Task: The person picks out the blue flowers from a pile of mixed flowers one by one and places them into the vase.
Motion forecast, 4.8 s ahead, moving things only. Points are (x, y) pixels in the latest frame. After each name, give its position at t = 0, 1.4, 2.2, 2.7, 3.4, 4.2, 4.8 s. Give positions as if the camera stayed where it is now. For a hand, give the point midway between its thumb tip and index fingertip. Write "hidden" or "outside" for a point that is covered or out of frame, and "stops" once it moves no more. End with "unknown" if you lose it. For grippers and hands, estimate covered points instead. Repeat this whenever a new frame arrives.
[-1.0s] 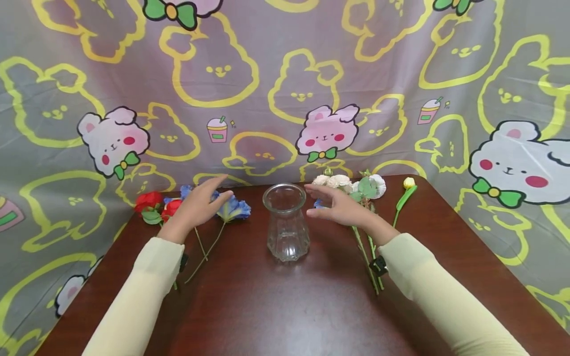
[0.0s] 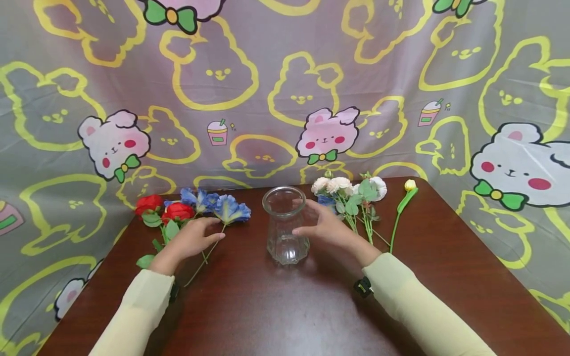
blue iris flower: (229, 214) (229, 214) (223, 210) (227, 201) (240, 163) (265, 141) (282, 143)
left hand: (220, 227) (215, 250) (213, 249) (215, 239) (236, 210) (266, 197) (281, 197)
right hand: (291, 218) (290, 217) (290, 218) (290, 217) (291, 213) (282, 175) (279, 174)

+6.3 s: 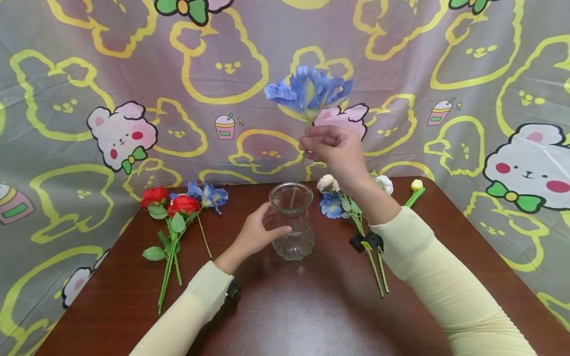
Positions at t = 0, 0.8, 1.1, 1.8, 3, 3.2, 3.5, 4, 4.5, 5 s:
blue iris flower: (309, 103) (303, 133) (303, 138) (305, 146) (298, 161) (296, 161) (293, 165) stops
right hand: (304, 136) (299, 160) (299, 164) (300, 171) (295, 182) (294, 183) (293, 185) (293, 185) (293, 184) (297, 183)

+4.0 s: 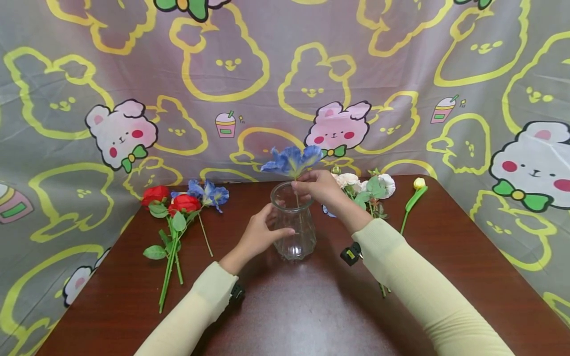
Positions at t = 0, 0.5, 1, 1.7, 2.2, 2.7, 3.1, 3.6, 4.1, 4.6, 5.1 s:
right hand: (294, 184) (295, 183) (299, 182) (301, 206) (296, 210) stops

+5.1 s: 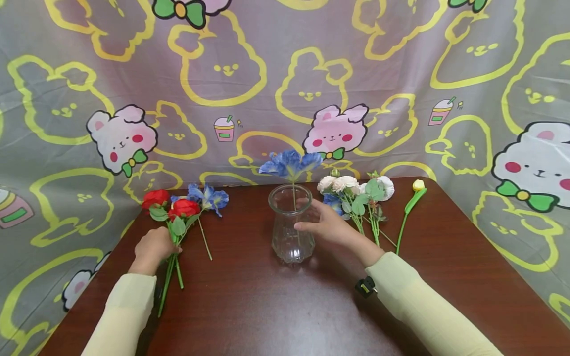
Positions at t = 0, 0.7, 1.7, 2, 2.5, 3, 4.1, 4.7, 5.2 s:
red rose with leafy stem: (183, 215) (179, 213) (181, 210) (187, 210) (210, 209) (235, 211) (254, 214) stops
left hand: (174, 254) (170, 252) (171, 249) (174, 249) (200, 246) (226, 243) (247, 248) (219, 242) (191, 253)

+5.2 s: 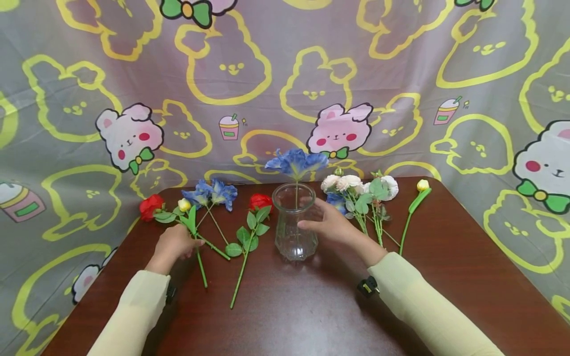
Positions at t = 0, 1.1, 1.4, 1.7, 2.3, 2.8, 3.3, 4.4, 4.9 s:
yellow tulip: (190, 220) (189, 221) (189, 221) (188, 221) (180, 222) (173, 222) (172, 223) (174, 215) (174, 215)
left hand: (196, 250) (203, 245) (202, 246) (198, 246) (176, 251) (160, 258) (159, 261) (162, 251) (184, 235)

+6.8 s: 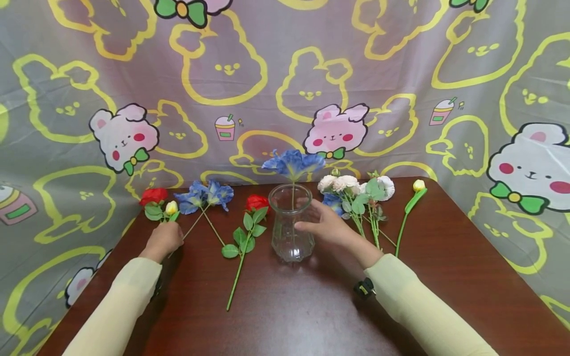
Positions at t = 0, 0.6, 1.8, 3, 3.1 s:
blue iris flower: (217, 196) (214, 185) (229, 149) (272, 128) (280, 129)
left hand: (178, 243) (182, 238) (223, 217) (272, 216) (278, 219)
right hand: (295, 214) (296, 213) (296, 212) (300, 186) (298, 181)

